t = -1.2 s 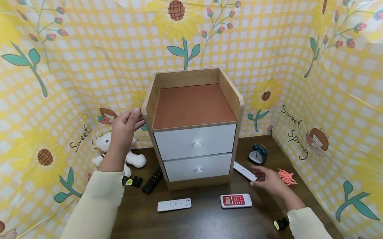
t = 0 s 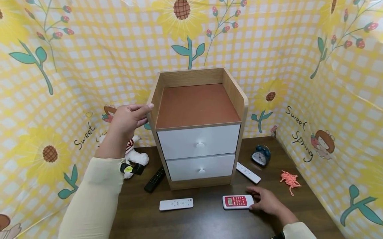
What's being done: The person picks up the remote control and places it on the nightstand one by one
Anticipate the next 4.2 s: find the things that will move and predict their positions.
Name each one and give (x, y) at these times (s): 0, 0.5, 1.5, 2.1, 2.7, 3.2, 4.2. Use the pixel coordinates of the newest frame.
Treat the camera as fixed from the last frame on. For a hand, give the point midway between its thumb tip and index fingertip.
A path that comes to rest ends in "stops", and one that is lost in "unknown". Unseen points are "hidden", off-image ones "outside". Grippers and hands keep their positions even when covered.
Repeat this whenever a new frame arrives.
red and white remote control: (238, 202) (238, 202) (230, 185) (215, 162) (195, 128) (189, 107) (169, 104)
right hand: (240, 198) (239, 201) (233, 185) (221, 167) (200, 137) (187, 113) (163, 112)

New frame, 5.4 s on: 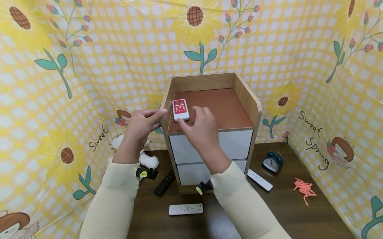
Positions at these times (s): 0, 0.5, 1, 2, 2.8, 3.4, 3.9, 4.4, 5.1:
white remote control: (259, 179) (259, 179) (259, 179) (260, 178) (266, 154) (273, 110) (260, 82) (222, 92) (196, 104)
right hand: (179, 115) (229, 139) (260, 168) (258, 183) (264, 161) (272, 117) (259, 91) (219, 99) (192, 110)

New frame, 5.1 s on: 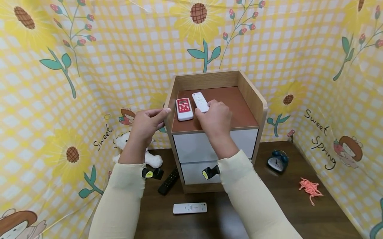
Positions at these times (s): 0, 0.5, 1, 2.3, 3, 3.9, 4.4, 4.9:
right hand: (196, 109) (195, 112) (195, 112) (249, 102) stops

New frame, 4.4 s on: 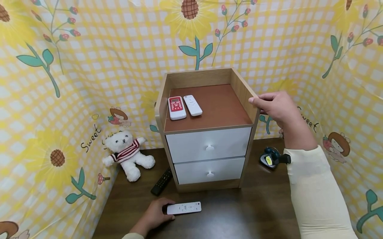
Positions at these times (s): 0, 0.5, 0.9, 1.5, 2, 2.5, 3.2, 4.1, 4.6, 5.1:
white remote control: (184, 208) (185, 206) (191, 191) (202, 158) (207, 119) (209, 101) (213, 103) (211, 107) stops
left hand: (170, 208) (172, 207) (175, 192) (181, 163) (188, 128) (198, 108) (206, 111) (207, 114) (196, 115) (140, 154)

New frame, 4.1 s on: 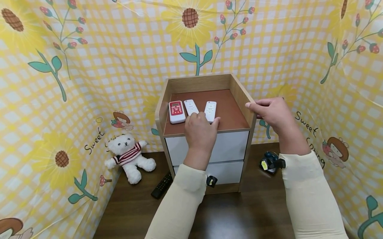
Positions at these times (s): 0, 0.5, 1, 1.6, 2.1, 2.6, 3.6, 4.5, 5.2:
black remote control: (162, 185) (162, 185) (162, 185) (160, 184) (161, 183) (159, 183) (131, 123) (162, 85) (220, 100)
left hand: (206, 118) (194, 119) (141, 156) (153, 186) (153, 188) (151, 188) (123, 132) (151, 95) (209, 108)

